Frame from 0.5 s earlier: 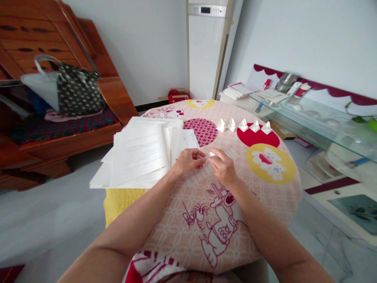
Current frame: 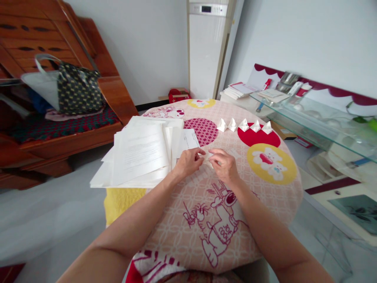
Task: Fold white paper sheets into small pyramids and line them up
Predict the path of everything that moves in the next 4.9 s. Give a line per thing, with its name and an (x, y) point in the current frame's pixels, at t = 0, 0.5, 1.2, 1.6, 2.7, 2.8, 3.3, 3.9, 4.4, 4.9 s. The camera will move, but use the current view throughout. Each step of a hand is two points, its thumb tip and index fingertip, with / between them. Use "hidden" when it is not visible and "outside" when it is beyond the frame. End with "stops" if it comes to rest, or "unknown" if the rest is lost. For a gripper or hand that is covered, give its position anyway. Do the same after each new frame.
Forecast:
small white folded paper pyramid: (207, 160) (207, 165) (211, 165) (212, 164) (213, 164) (213, 164) (215, 164) (211, 164) (212, 162) (235, 143)
left hand: (200, 160)/(206, 156) (198, 165)/(206, 161) (206, 163)/(207, 165) (206, 163)/(206, 165) (206, 163)/(205, 165) (206, 163)/(206, 165) (208, 164)/(209, 168) (205, 148)/(208, 151) (200, 144)/(202, 151) (202, 150)/(202, 156)
right hand: (213, 160)/(208, 163) (212, 164)/(209, 165) (213, 163)/(211, 162) (218, 164)/(213, 159) (220, 163)/(213, 159) (220, 162)/(214, 160) (222, 161)/(214, 159) (221, 155)/(216, 155) (222, 164)/(220, 165) (240, 149)/(237, 151)

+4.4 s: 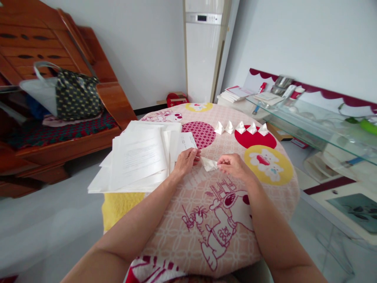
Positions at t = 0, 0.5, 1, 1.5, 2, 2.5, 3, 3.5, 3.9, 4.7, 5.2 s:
small white folded paper pyramid: (210, 164) (233, 145) (231, 142) (226, 139) stops
small white printed paper sheet: (184, 144) (184, 144) (184, 144) (184, 144) (184, 144) (184, 144) (184, 145) (193, 147) (208, 153) (210, 161) (209, 161)
left hand: (198, 147)/(201, 154) (200, 153)/(200, 158) (200, 155)/(201, 158) (199, 158)/(202, 160) (200, 160)/(202, 160) (200, 161)/(203, 160) (186, 160)/(192, 156) (196, 159)/(198, 160) (197, 165)/(202, 163) (198, 162)/(197, 154) (196, 162)/(194, 150)
right hand: (220, 167)/(219, 167) (237, 151)/(235, 153) (235, 150)/(231, 150) (230, 144)/(228, 144) (228, 143)/(226, 143) (224, 145)/(220, 144) (210, 159)/(209, 164) (213, 160)/(208, 148) (221, 164)/(223, 167) (221, 162)/(225, 166) (222, 160)/(225, 166)

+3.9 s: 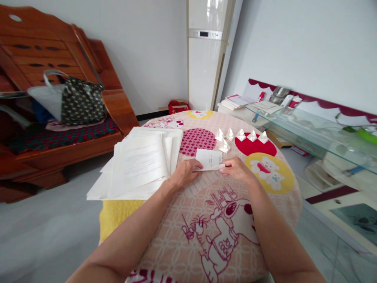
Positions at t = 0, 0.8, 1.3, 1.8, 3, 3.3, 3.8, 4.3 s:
small white printed paper sheet: (209, 160) (211, 169) stops
left hand: (198, 172)/(203, 170) (199, 169)/(198, 161) (196, 169)/(195, 156) stops

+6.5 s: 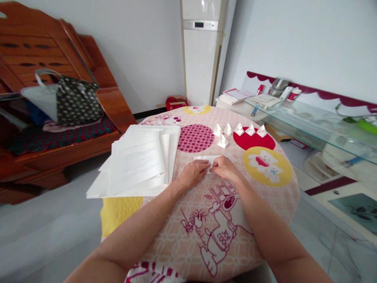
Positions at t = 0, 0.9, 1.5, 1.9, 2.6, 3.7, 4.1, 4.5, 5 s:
small white printed paper sheet: (209, 163) (210, 164) (209, 163) (208, 164) (208, 165) (202, 154) (203, 154) (207, 160) (208, 170)
left hand: (204, 171)/(211, 166) (205, 171)/(210, 165) (207, 171)/(210, 161) (200, 172)/(205, 160) (191, 165)/(202, 156) (191, 156)/(191, 149) (188, 159)/(195, 149) (199, 166)/(203, 167) (202, 173)/(200, 177)
right hand: (213, 171)/(214, 173) (230, 171)/(232, 172) (214, 171)/(214, 171) (214, 171)/(214, 171) (213, 172)/(215, 171) (205, 165)/(204, 166) (215, 157)/(213, 161) (216, 166)/(217, 170) (216, 175)/(221, 178)

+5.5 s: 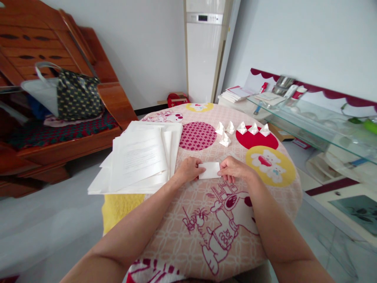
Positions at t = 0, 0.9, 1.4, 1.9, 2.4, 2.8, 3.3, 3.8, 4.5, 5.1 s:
left hand: (202, 170)/(203, 172) (201, 169)/(201, 161) (201, 169)/(200, 160) (201, 169)/(201, 160) (200, 168)/(206, 159) (208, 170)/(216, 170) (210, 176)/(216, 169) (208, 176)/(216, 169) (209, 175)/(216, 167) (199, 176)/(213, 171)

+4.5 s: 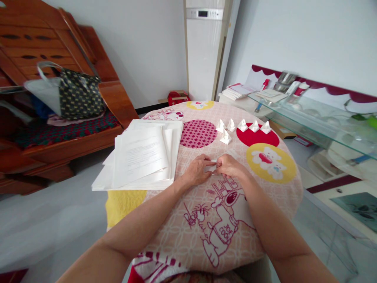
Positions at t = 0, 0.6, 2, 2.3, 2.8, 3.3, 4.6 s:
small white printed paper sheet: (211, 167) (210, 167) (212, 164) (216, 160) (216, 164) stops
left hand: (210, 172)/(217, 164) (200, 174)/(213, 168) (206, 165)/(210, 164) (207, 163)/(211, 166) (207, 169)/(211, 172) (203, 172)/(210, 178) (207, 167)/(205, 169)
right hand: (214, 174)/(219, 173) (214, 174)/(219, 172) (217, 154)/(222, 161) (217, 152)/(219, 156) (222, 164)/(222, 162) (225, 168)/(226, 166) (220, 177)/(219, 178)

